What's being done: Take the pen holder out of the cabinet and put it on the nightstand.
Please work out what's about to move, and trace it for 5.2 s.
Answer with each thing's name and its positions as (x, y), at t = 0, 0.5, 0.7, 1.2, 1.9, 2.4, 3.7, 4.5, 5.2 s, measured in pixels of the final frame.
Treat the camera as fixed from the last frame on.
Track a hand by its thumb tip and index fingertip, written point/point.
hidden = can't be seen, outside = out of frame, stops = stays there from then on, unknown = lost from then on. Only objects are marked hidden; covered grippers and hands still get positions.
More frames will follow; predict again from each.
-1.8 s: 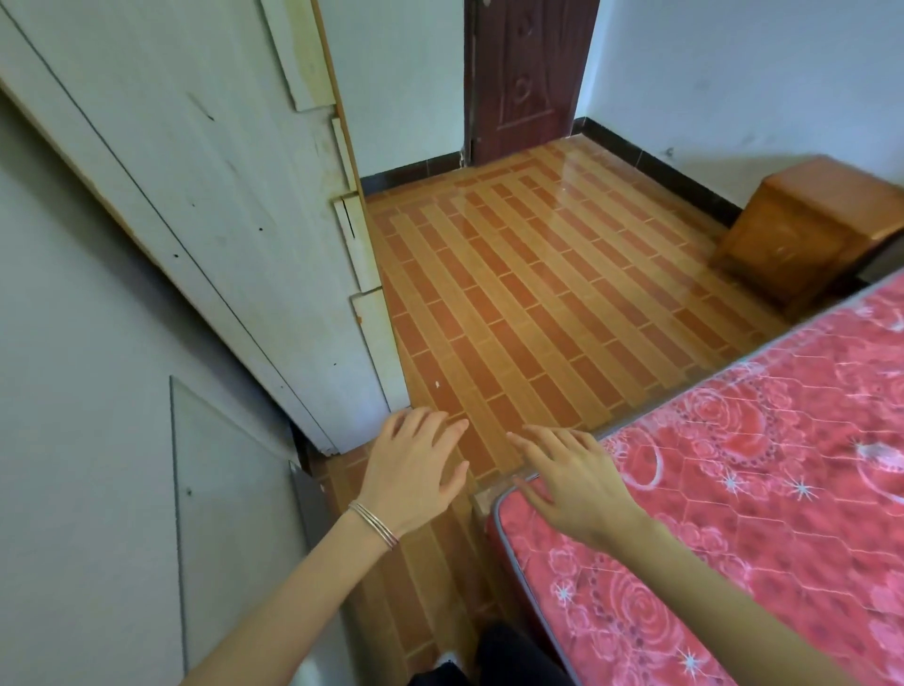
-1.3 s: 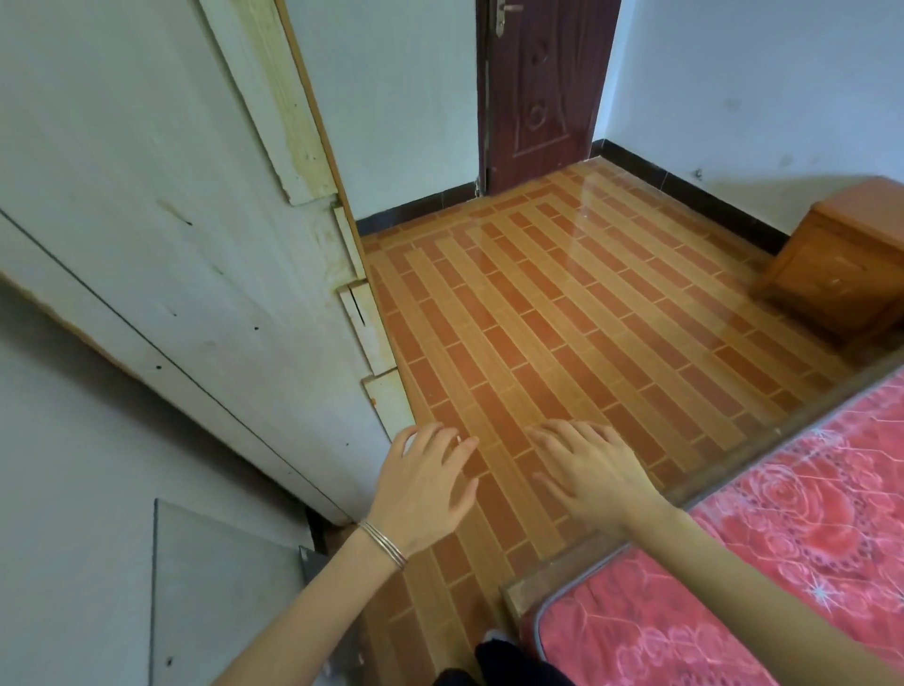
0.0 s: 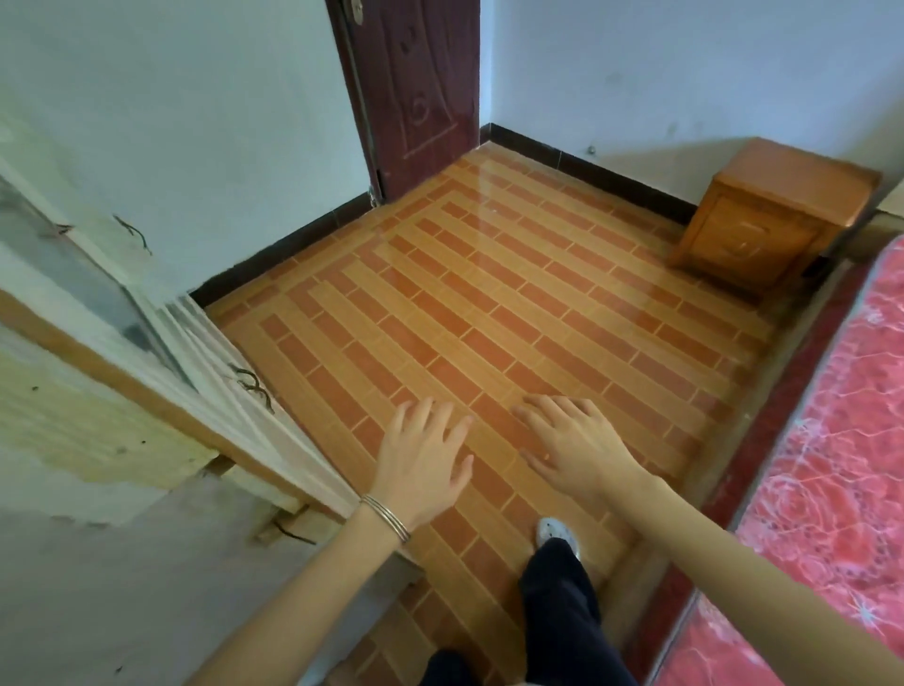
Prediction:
white cabinet door with glass pane: (78, 269) (78, 269) (78, 269) (78, 269) (78, 269) (78, 269) hidden outside outside
left hand: (470, 455)/(459, 425) (510, 284)/(490, 273) (478, 260)/(458, 253) (388, 160)/(369, 160) (294, 141)/(270, 149) (186, 149)/(148, 163) outside outside outside
right hand: (521, 454)/(517, 411) (560, 268)/(544, 254) (532, 245)/(514, 225) (431, 138)/(416, 132) (320, 112)/(301, 114) (194, 109)/(160, 120) outside outside outside

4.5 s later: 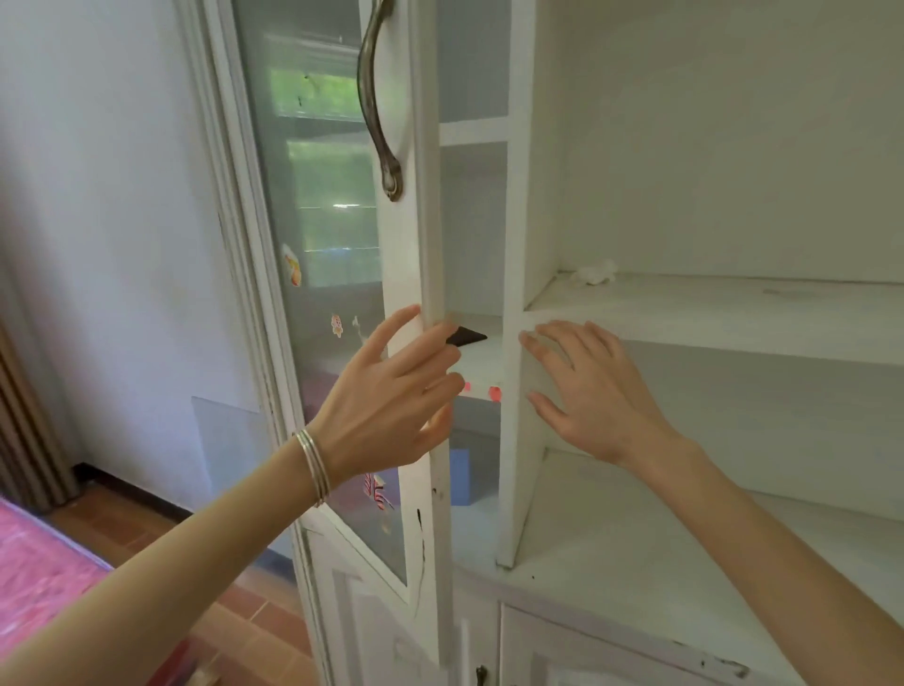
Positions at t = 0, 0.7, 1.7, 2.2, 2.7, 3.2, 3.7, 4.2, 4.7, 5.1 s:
white cabinet door with glass pane: (346, 240) (184, 243) (84, 114) (84, 114) (84, 114) (84, 114) (84, 114) (84, 114) (84, 114) hidden
black mesh pen holder with blue label: (396, 90) (396, 90) (396, 90) (396, 90) (396, 90) (397, 95) (397, 68) (328, 401) outside hidden
left hand: (446, 394)/(439, 383) (94, 490)/(115, 462) (6, 435)/(10, 376) (292, 253)/(290, 205) (351, 152)/(346, 139) (350, 157)/(343, 148) (333, 181)/(327, 156) (230, 485)/(205, 457) unknown
right hand: (534, 388)/(536, 343) (255, 479)/(290, 413) (140, 382)/(182, 324) (366, 218)/(383, 184) (402, 65)/(394, 33) (387, 54)/(402, 48) (408, 26)/(411, 7) (345, 384)/(342, 365) outside unknown

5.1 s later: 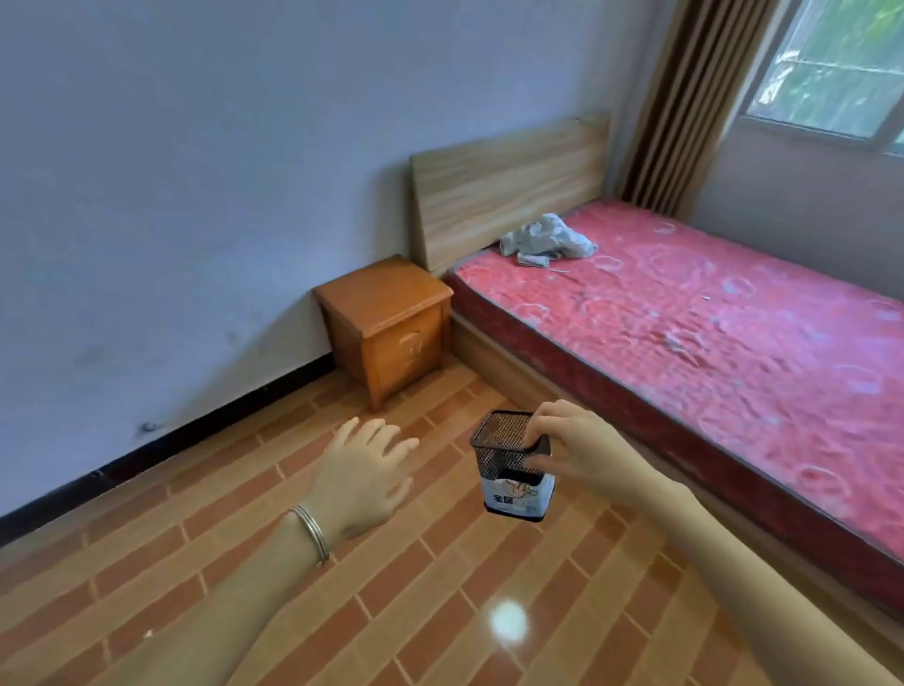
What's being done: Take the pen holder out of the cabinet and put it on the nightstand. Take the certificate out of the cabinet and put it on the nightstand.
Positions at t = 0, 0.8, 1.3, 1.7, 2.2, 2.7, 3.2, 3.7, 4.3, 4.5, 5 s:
black mesh pen holder with blue label: (514, 465) (418, 291) (395, 250) (360, 231) (345, 258) (329, 275) (320, 272) (325, 262) (325, 262) (325, 262) hidden
left hand: (407, 482)/(402, 459) (355, 325)/(352, 297) (356, 272)/(348, 270) (331, 251)/(324, 251) (345, 288)/(334, 281) (349, 310)/(335, 297) (349, 311)/(334, 295) (337, 280)/(328, 272) (411, 179)/(412, 178) (449, 174)/(457, 169) (491, 212)/(518, 214)
right hand: (522, 462)/(526, 449) (425, 284)/(424, 278) (402, 244)/(401, 239) (364, 224)/(363, 222) (354, 256)/(353, 254) (342, 275)/(340, 273) (332, 273)/(331, 272) (339, 259)/(332, 250) (428, 180)/(433, 176) (465, 180)/(476, 174) (491, 229)/(518, 229)

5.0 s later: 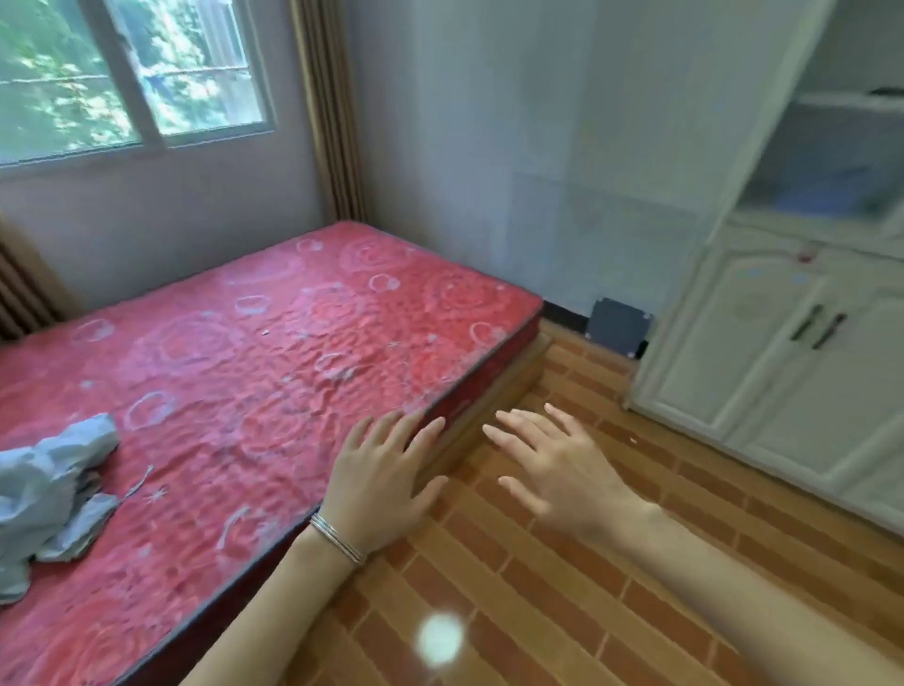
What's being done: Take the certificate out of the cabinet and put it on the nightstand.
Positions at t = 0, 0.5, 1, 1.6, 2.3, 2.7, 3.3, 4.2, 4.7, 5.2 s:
dark certificate booklet with gold lettering: (886, 92) (886, 92) (886, 92) (886, 92) (886, 92) (886, 92) (886, 92) (871, 108) (861, 113) (862, 117)
left hand: (445, 477)/(434, 430) (855, 431)/(837, 376) outside outside outside outside outside/(892, 84) (866, 103)/(868, 103) (861, 105)/(866, 98) (871, 77)/(875, 81)
right hand: (500, 479)/(491, 431) outside outside outside outside outside outside outside/(902, 89) (889, 100)/(880, 101) (878, 84)/(874, 72)

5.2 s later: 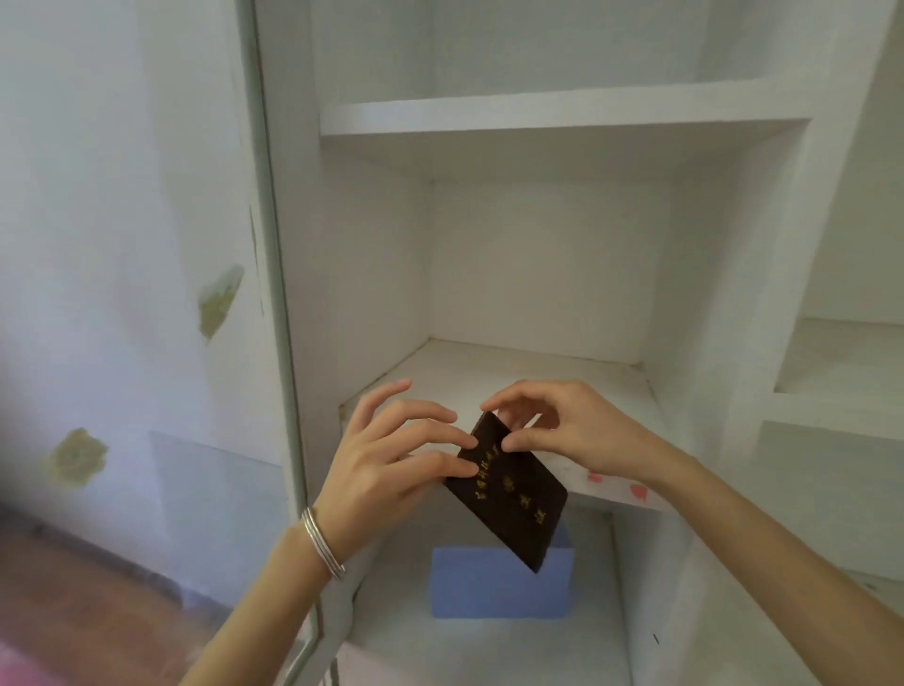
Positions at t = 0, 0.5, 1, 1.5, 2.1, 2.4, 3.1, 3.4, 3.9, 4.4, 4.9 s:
dark certificate booklet with gold lettering: (508, 489) outside hidden hidden hidden hidden hidden hidden hidden hidden hidden
left hand: (460, 444)/(472, 456) outside unknown
right hand: (496, 442)/(479, 412) (379, 658)/(379, 651) unknown

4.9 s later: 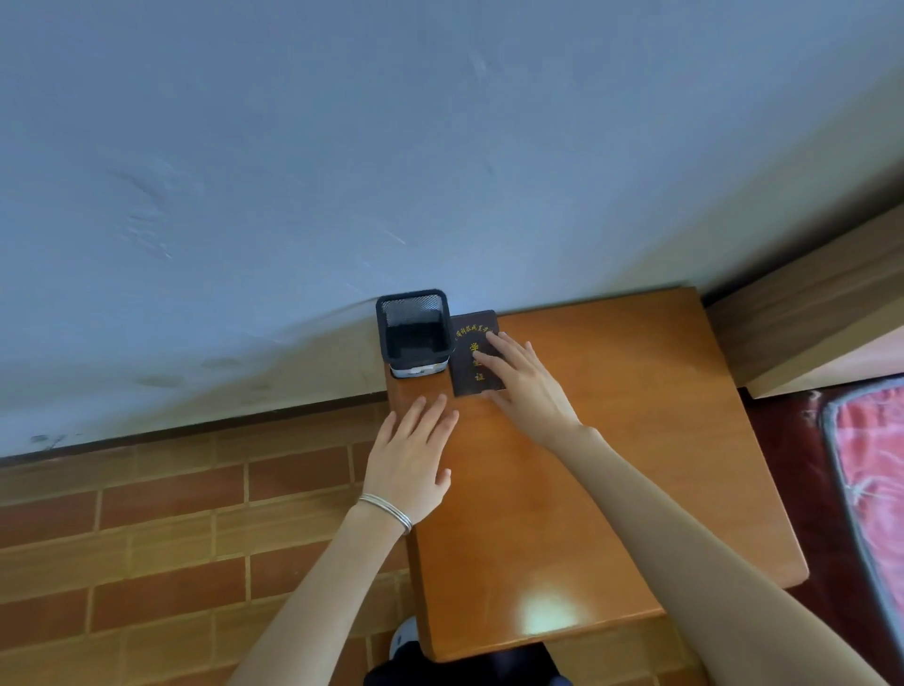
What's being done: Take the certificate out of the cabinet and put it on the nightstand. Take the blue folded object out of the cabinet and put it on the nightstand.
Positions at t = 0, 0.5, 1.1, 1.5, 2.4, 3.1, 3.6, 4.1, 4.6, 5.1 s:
dark certificate booklet with gold lettering: (476, 352) (688, 371) hidden hidden hidden hidden hidden hidden hidden hidden
left hand: (456, 457)/(457, 400) outside unknown
right hand: (487, 391)/(478, 350) outside unknown

